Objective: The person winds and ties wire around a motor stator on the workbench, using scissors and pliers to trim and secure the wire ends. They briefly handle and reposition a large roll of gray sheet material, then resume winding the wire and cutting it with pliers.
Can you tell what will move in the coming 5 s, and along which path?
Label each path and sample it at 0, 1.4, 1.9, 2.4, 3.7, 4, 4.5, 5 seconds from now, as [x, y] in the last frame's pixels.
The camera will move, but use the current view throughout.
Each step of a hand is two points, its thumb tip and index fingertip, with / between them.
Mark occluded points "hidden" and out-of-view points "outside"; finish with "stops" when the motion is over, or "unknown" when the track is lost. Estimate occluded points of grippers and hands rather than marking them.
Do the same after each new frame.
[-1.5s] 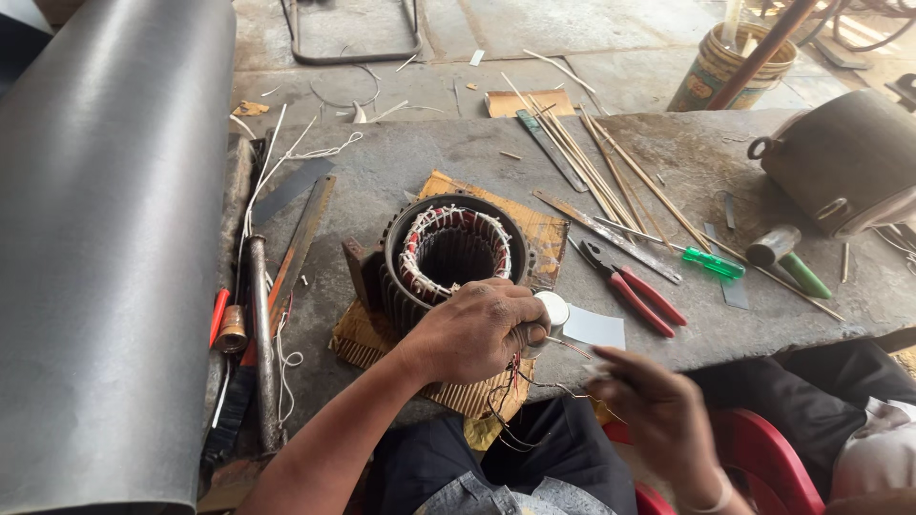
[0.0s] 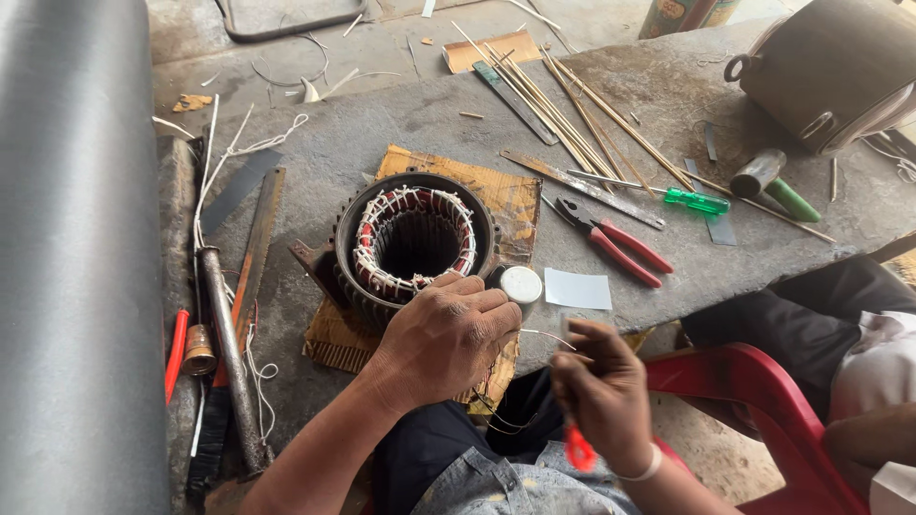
red-handled scissors: [575, 426] [656, 291] [663, 290] [709, 339] hidden [628, 368] stops
thin copper lead wires: [518, 336] [515, 388] [511, 372] [510, 361] [510, 360] [507, 361] stops
left hand: [513, 333]/[506, 329] [532, 366]/[532, 355] [523, 359]/[520, 353] [520, 355]/[518, 346] [520, 345]/[520, 334] [527, 349]/[521, 337] [492, 334]/[510, 328] [509, 335]/[503, 319]
right hand: [562, 357]/[568, 326] [552, 390]/[552, 367] [560, 366]/[565, 360] [599, 399]/[594, 394] [549, 367]/[539, 332] [640, 331]/[641, 309] [577, 356]/[547, 345] [615, 317]/[575, 290]

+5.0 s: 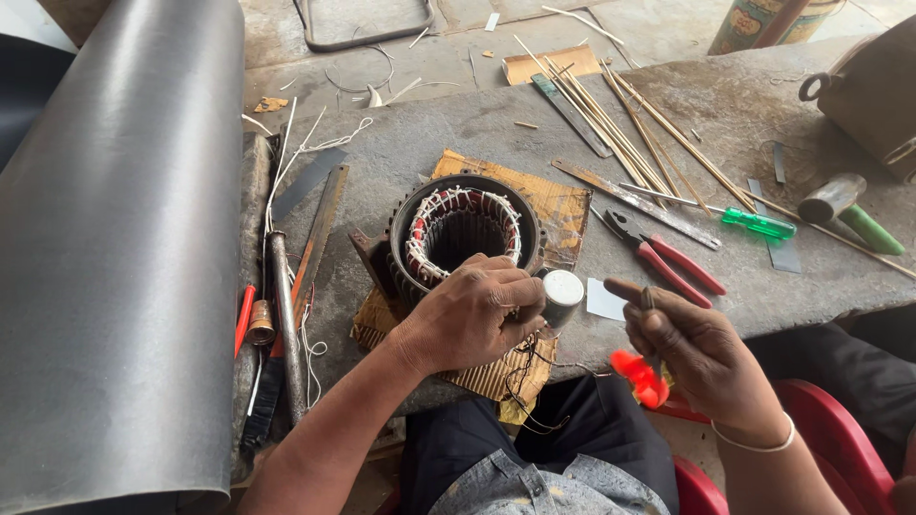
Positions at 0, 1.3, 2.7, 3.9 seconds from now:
red-handled scissors: [647, 366] [671, 277] [647, 237] hidden
thin copper lead wires: [532, 346] [535, 338] [521, 331] [520, 338]
left hand: [541, 324]/[536, 309] [535, 315]/[529, 311] [520, 309]/[521, 304] [536, 311]/[515, 296]
right hand: [644, 316]/[607, 289] [551, 336]/[548, 316] [552, 330]/[537, 314] [578, 336]/[578, 313]

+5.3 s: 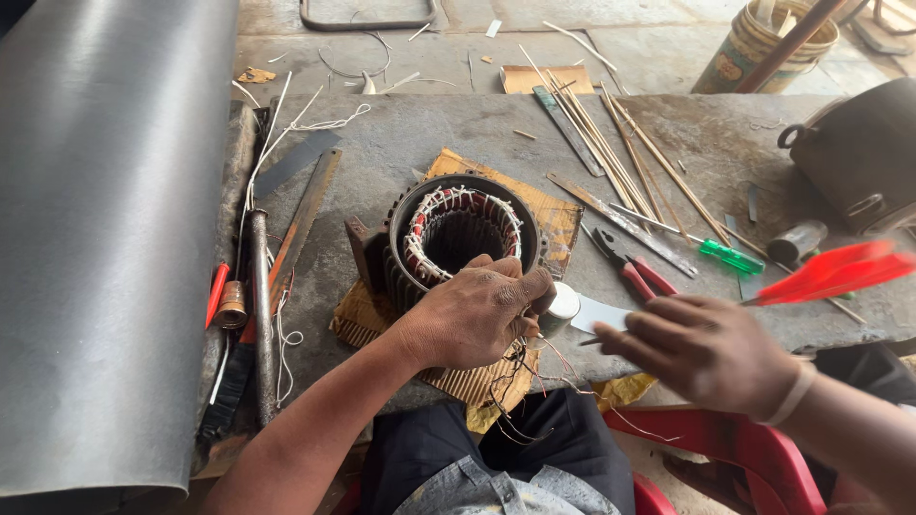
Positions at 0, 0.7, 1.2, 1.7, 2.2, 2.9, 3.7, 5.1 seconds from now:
red-handled scissors: [756, 300] [774, 313] [580, 426] [594, 450] [644, 339] [728, 336] [805, 284] [549, 421]
thin copper lead wires: [524, 346] [527, 339] [540, 343] [542, 355] [528, 352] [522, 347] [528, 345] [534, 351]
left hand: [539, 328]/[538, 303] [535, 326]/[546, 313] [547, 331]/[546, 315] [544, 340]/[551, 328] [531, 329]/[543, 315] [537, 327]/[539, 319] [544, 335]/[544, 325] [540, 341]/[530, 324]
right hand: [634, 354]/[591, 317] [646, 398]/[624, 359] [559, 349]/[571, 321] [563, 350]/[573, 341] [559, 368]/[558, 323] [633, 358]/[624, 320] [667, 358]/[658, 332] [546, 353]/[562, 335]

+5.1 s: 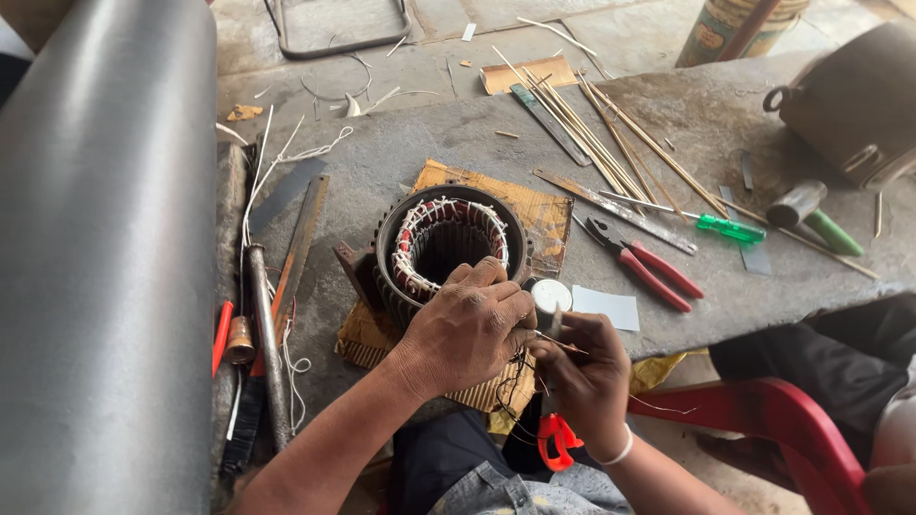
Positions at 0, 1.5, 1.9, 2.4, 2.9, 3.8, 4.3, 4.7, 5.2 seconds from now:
red-handled scissors: [552, 412] [626, 287] [705, 262] [607, 255] [635, 315] [679, 410] [662, 273] [691, 294] [718, 298]
thin copper lead wires: [525, 346] [515, 353] [511, 338] [502, 350] [505, 335] [528, 346] [527, 357] [540, 365] [536, 356]
left hand: [530, 336]/[518, 320] [522, 325]/[531, 318] [518, 317]/[521, 316] [513, 327]/[521, 316] [514, 320]/[518, 316] [534, 340]/[525, 327] [534, 342]/[534, 331] [544, 352]/[542, 342] [535, 326]/[540, 320]
right hand: [541, 346]/[555, 326] [544, 357]/[520, 337] [623, 348]/[614, 327] [538, 345]/[509, 333] [627, 325]/[621, 295] [691, 354]/[697, 338] [562, 358]/[546, 335] [582, 379]/[573, 365] [613, 357]/[594, 325]

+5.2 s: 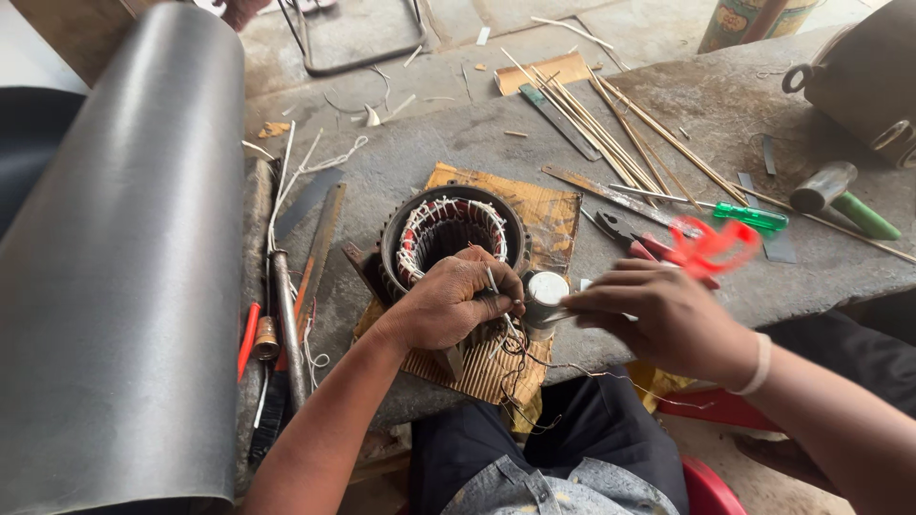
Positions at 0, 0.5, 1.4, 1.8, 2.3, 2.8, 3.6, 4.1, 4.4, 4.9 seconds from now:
red-handled scissors: [680, 269] [634, 295] [867, 302] [692, 347] [615, 295] [618, 297] [603, 324] [552, 408] [524, 398] [531, 420]
left hand: [512, 305]/[517, 300] [510, 313]/[517, 301] [511, 322]/[502, 298] [506, 360]/[539, 310] [501, 319]/[525, 281] [500, 316]/[513, 310] [500, 321]/[505, 313] [510, 326]/[500, 310] [507, 329]/[497, 311] [500, 325]/[490, 312]
right hand: [584, 330]/[564, 300] [534, 334]/[516, 312] [758, 328]/[774, 309] [604, 349]/[601, 328] [517, 343]/[509, 317] [510, 343]/[509, 328] [509, 341]/[521, 326] [539, 373]/[534, 333] [530, 352]/[526, 320] [549, 381]/[544, 335]

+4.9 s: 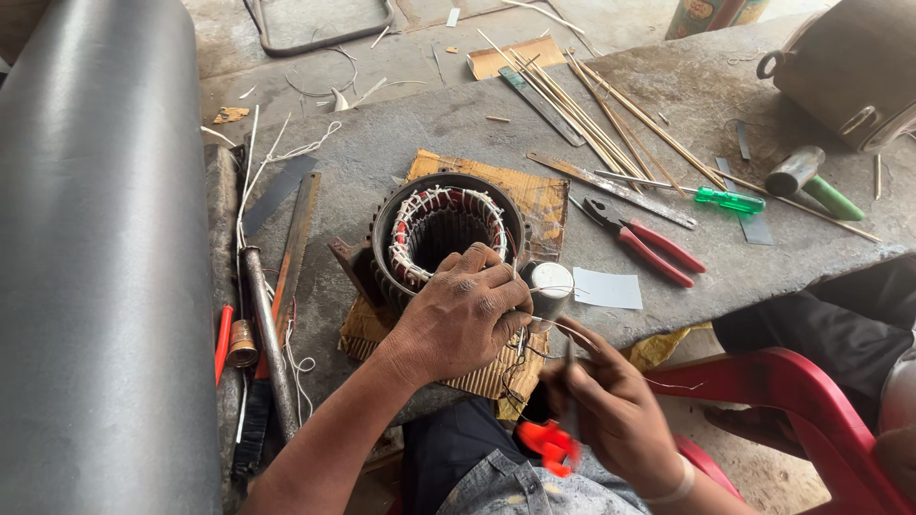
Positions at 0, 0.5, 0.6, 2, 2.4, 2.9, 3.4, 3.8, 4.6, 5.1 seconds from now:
red-handled scissors: [560, 418] [704, 319] [666, 313] [551, 399] [630, 422] [636, 300] [707, 376] [600, 338] [656, 418] [654, 386]
thin copper lead wires: [528, 332] [518, 337] [517, 336] [510, 342] [517, 344] [513, 344] [522, 342] [523, 346] stops
left hand: [530, 321]/[516, 308] [520, 318]/[521, 313] [524, 321]/[522, 315] [507, 321]/[519, 304] [522, 322]/[523, 318] [523, 326]/[523, 316] [529, 328]/[525, 321] [523, 330]/[525, 321] [539, 332]/[521, 309] [536, 325]/[521, 304]
right hand: [577, 377]/[566, 328] [626, 357]/[610, 325] [578, 358]/[565, 329] [524, 335]/[532, 313] [630, 386]/[650, 366] [527, 357]/[532, 327] [614, 409]/[611, 374] [544, 356]/[549, 321] [545, 393]/[558, 351] [545, 385]/[566, 370]

